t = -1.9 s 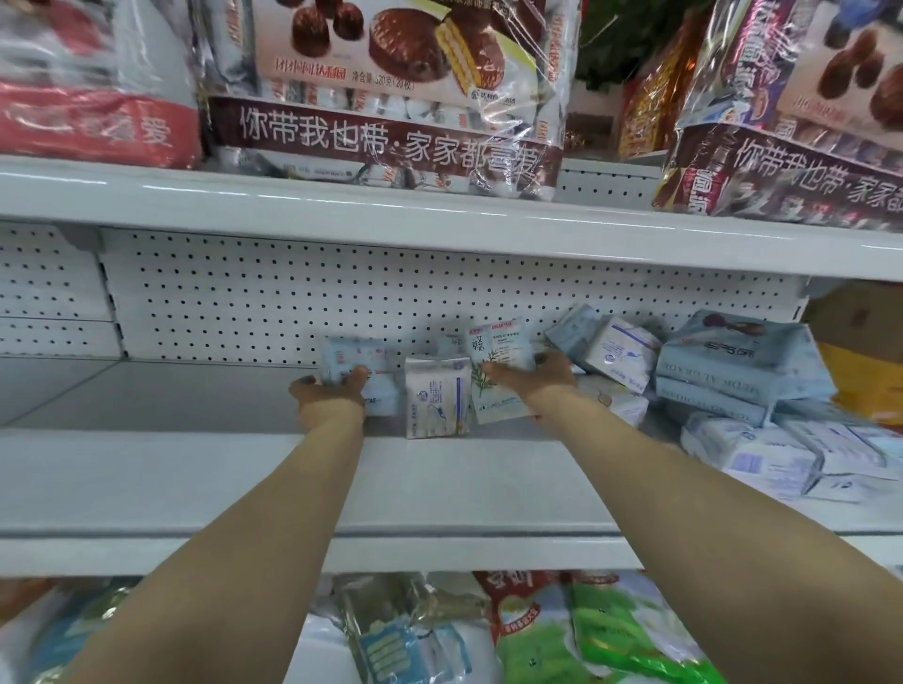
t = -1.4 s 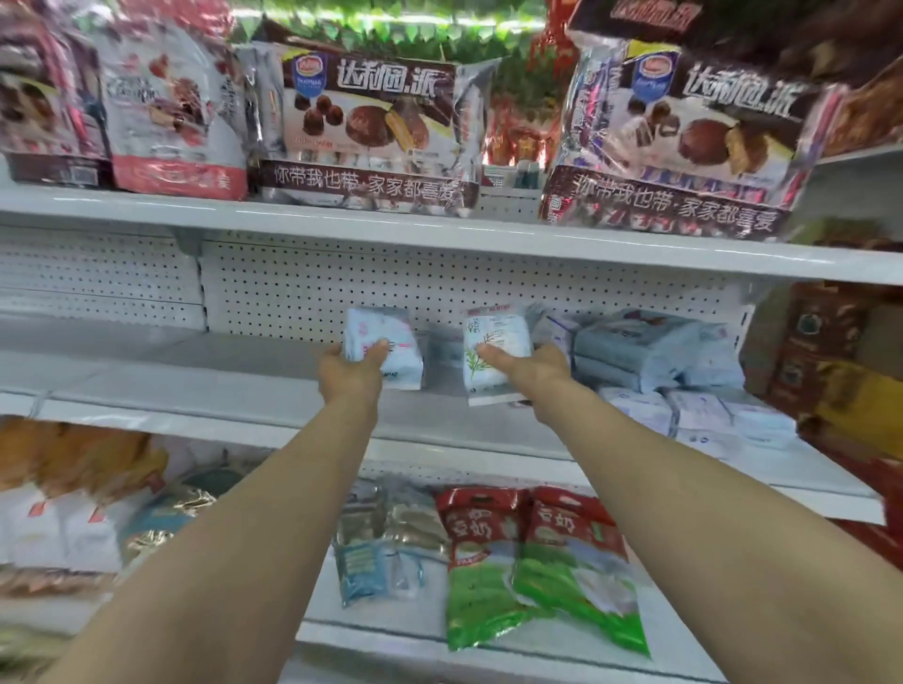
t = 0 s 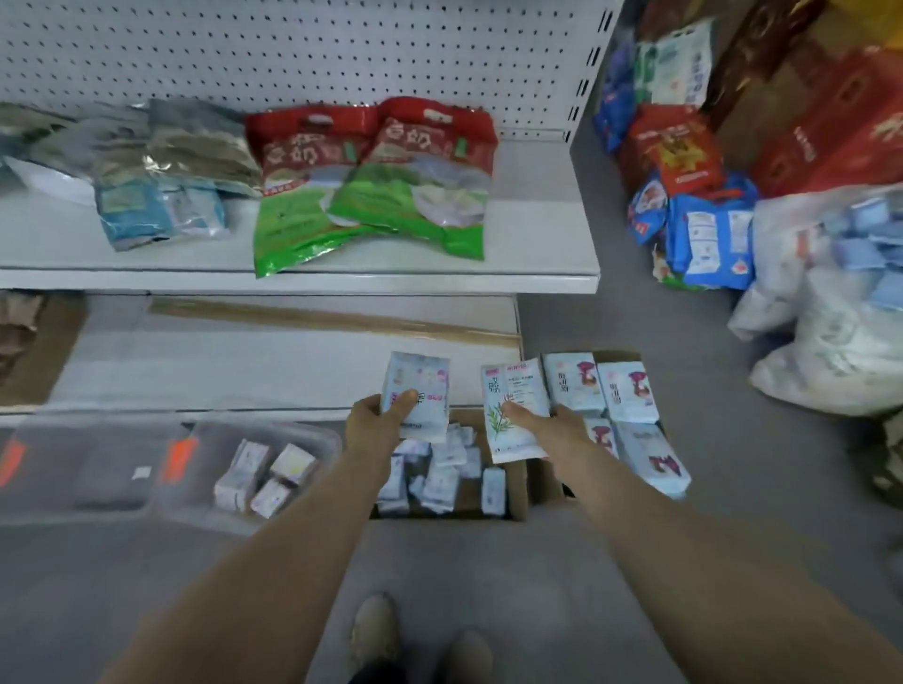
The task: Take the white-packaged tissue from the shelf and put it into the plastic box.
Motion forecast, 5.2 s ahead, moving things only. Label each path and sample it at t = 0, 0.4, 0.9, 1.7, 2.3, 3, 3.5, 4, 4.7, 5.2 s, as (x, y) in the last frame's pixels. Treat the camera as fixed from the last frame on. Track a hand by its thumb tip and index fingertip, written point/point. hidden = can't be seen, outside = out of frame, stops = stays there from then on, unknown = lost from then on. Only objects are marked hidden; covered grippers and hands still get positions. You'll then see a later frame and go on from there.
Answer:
small blue pack with pink print: (418, 395) (416, 444) (407, 477) stops
small blue pack with leaf print: (515, 409) (488, 456) (471, 475) (478, 488) stops
left hand: (416, 393)/(407, 403) (414, 441)/(404, 448) (407, 473)/(388, 480) (405, 471)/(390, 478) (404, 387)/(378, 370) outside outside outside outside outside
right hand: (495, 403)/(513, 410) (469, 444)/(487, 461) (455, 467)/(469, 477) (472, 484)/(485, 486) (462, 392)/(480, 357) outside outside outside outside outside

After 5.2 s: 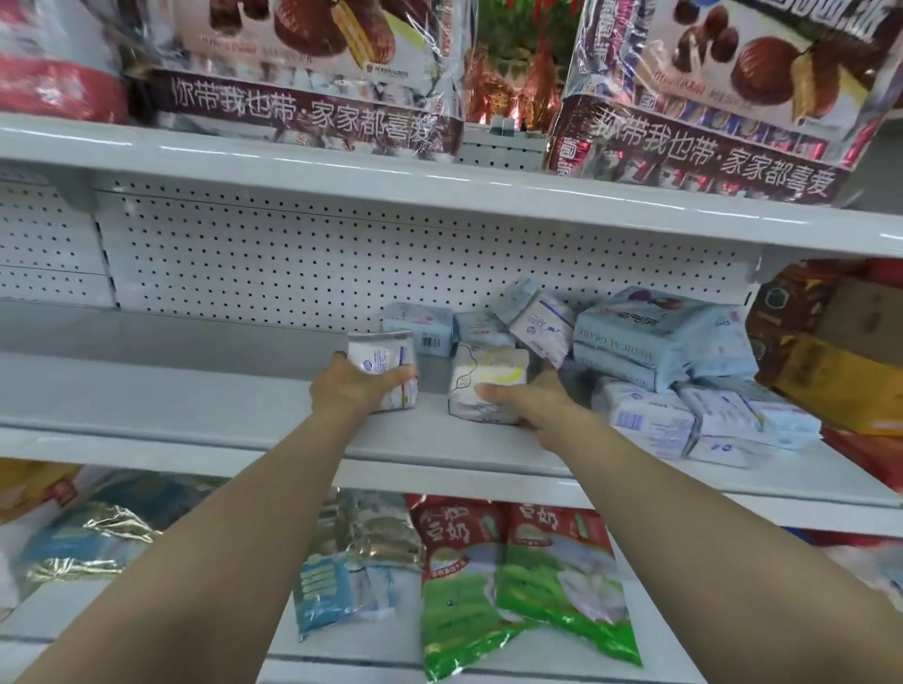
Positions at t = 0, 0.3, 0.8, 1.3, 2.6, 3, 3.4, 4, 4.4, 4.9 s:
white tissue pack with purple stripe: (384, 369) (368, 415) outside outside outside outside outside outside hidden hidden
white tissue pack with yellow print: (488, 382) (504, 428) (513, 665) outside outside outside outside outside hidden hidden
left hand: (419, 363)/(360, 369) (416, 400)/(345, 415) (337, 652)/outside outside outside outside outside outside (339, 680)/(297, 597) (456, 571)/(377, 473)
right hand: (475, 392)/(511, 377) (485, 435)/(521, 409) (521, 662)/(523, 583) outside outside outside outside outside outside/(465, 582) (634, 552)/(650, 466)

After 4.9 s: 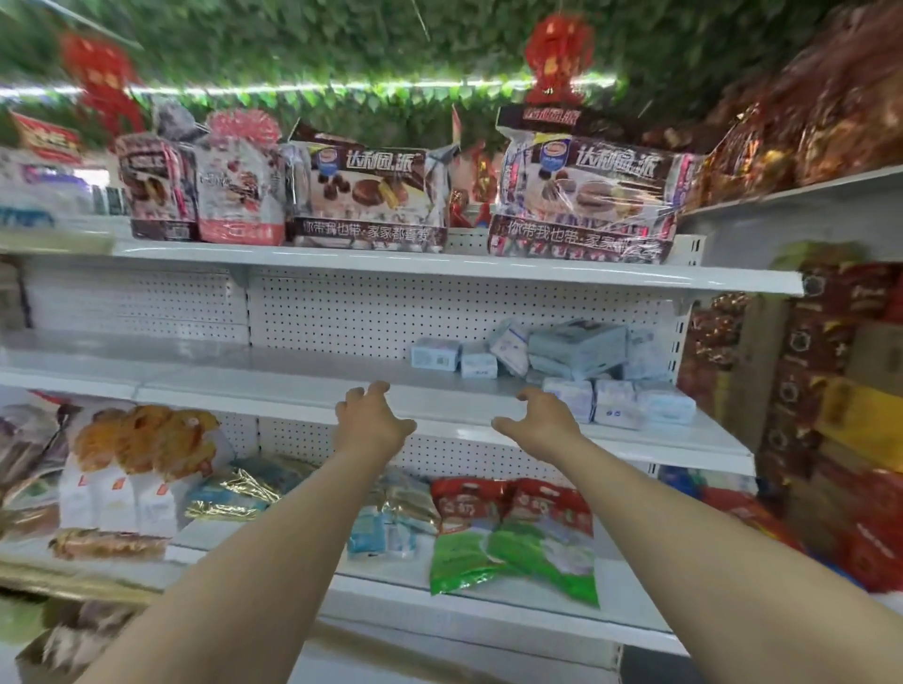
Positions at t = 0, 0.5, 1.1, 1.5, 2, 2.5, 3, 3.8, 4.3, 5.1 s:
small blue pack with pink print: (435, 354) (435, 354) (435, 354) (431, 351) (416, 353) (394, 353) (449, 393) (547, 621) outside outside
small blue pack with leaf print: (478, 362) (478, 362) (478, 362) (463, 357) (456, 360) (433, 361) (505, 393) (609, 625) outside outside
left hand: (412, 420)/(383, 383) (429, 383)/(407, 354) (430, 357)/(412, 352) (429, 338)/(406, 352) (415, 345)/(388, 360) (410, 356)/(383, 367) (458, 396)/(430, 410) (546, 631)/(540, 645) outside outside
right hand: (492, 416)/(518, 391) (488, 381)/(511, 369) (461, 358)/(484, 354) (457, 348)/(485, 354) (449, 354)/(471, 366) (434, 374)/(439, 372) (499, 389)/(505, 403) (603, 617)/(613, 643) outside outside

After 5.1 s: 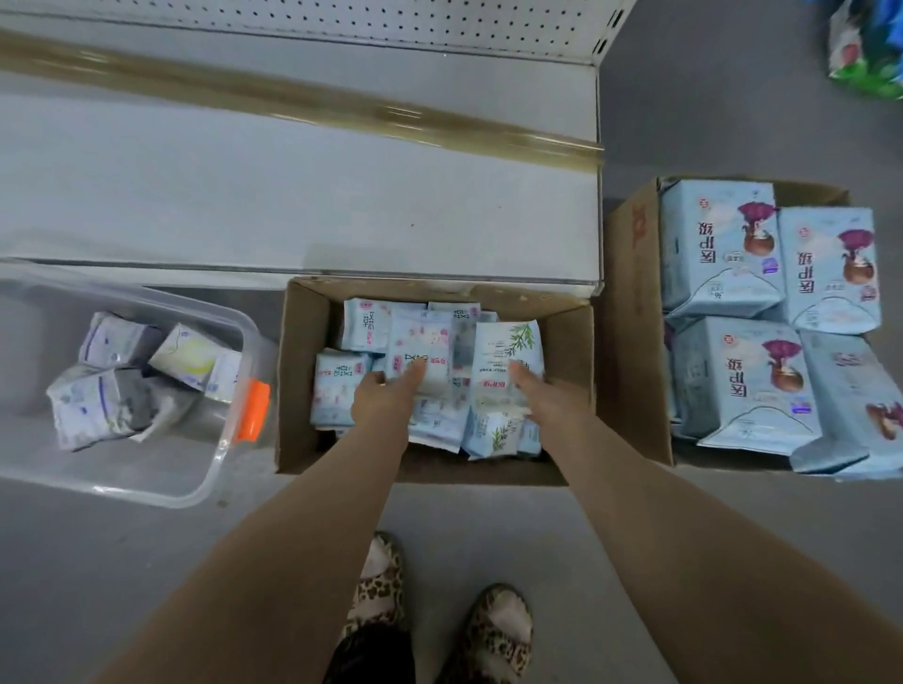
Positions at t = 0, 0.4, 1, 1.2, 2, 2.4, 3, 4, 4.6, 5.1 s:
small blue pack with pink print: (420, 350) (410, 341) (400, 458) (400, 458) hidden hidden hidden hidden hidden hidden
small blue pack with leaf print: (506, 364) (502, 361) (537, 352) stops
left hand: (424, 351)/(392, 372) (403, 366)/(354, 372) unknown

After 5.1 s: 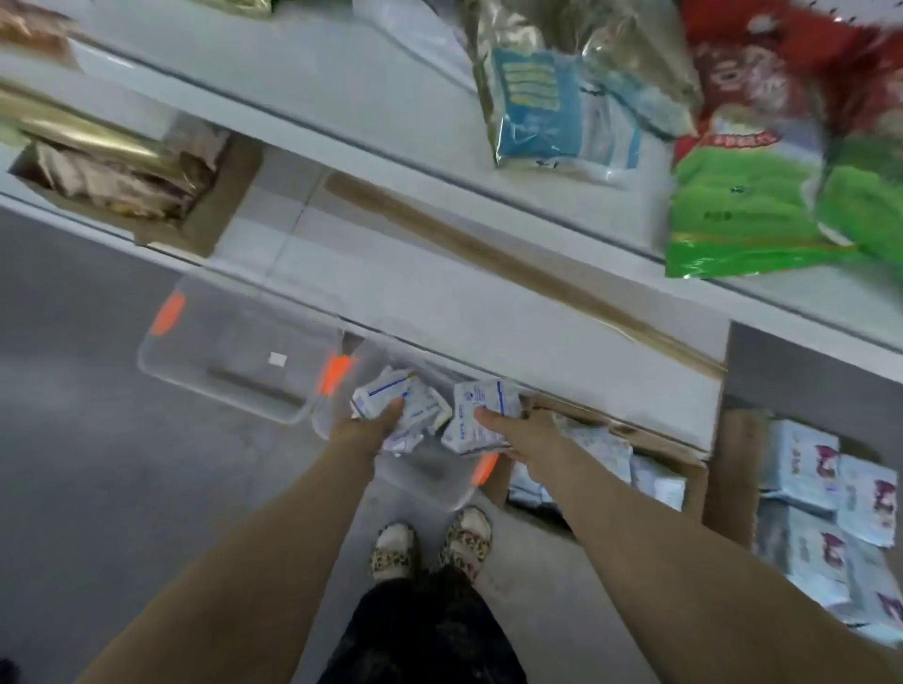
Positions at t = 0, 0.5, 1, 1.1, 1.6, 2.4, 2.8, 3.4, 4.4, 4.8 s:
white tissue pack with purple stripe: (394, 405) (382, 402) (402, 378) stops
white tissue pack with purple stripe: (483, 415) (454, 424) (435, 410) stops
left hand: (401, 404)/(385, 426) (389, 394)/(373, 420) (389, 388)/(364, 402) (391, 392)/(363, 397) (410, 330)/(381, 299) unknown
right hand: (476, 413)/(486, 418) (437, 419)/(457, 425) (438, 414)/(458, 415) (442, 414)/(463, 402) (478, 348)/(501, 304) unknown

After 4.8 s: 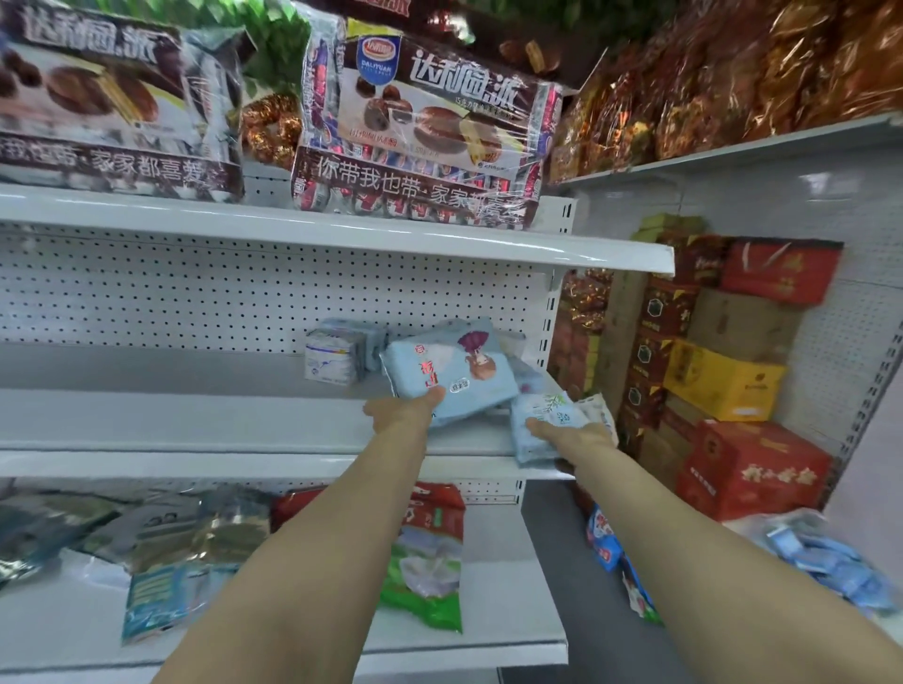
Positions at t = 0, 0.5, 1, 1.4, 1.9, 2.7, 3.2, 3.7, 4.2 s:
large blue pack with cartoon girl: (449, 374) (451, 407) (357, 683) outside outside outside outside outside outside
small blue pack with leaf print: (546, 426) (573, 458) (530, 612) outside outside outside outside hidden hidden
left hand: (444, 383)/(390, 406) (449, 416)/(426, 433) (345, 650)/(318, 669) outside outside outside outside outside outside
right hand: (520, 417)/(555, 433) (554, 462)/(572, 462) (511, 614)/(524, 605) outside outside outside outside outside outside

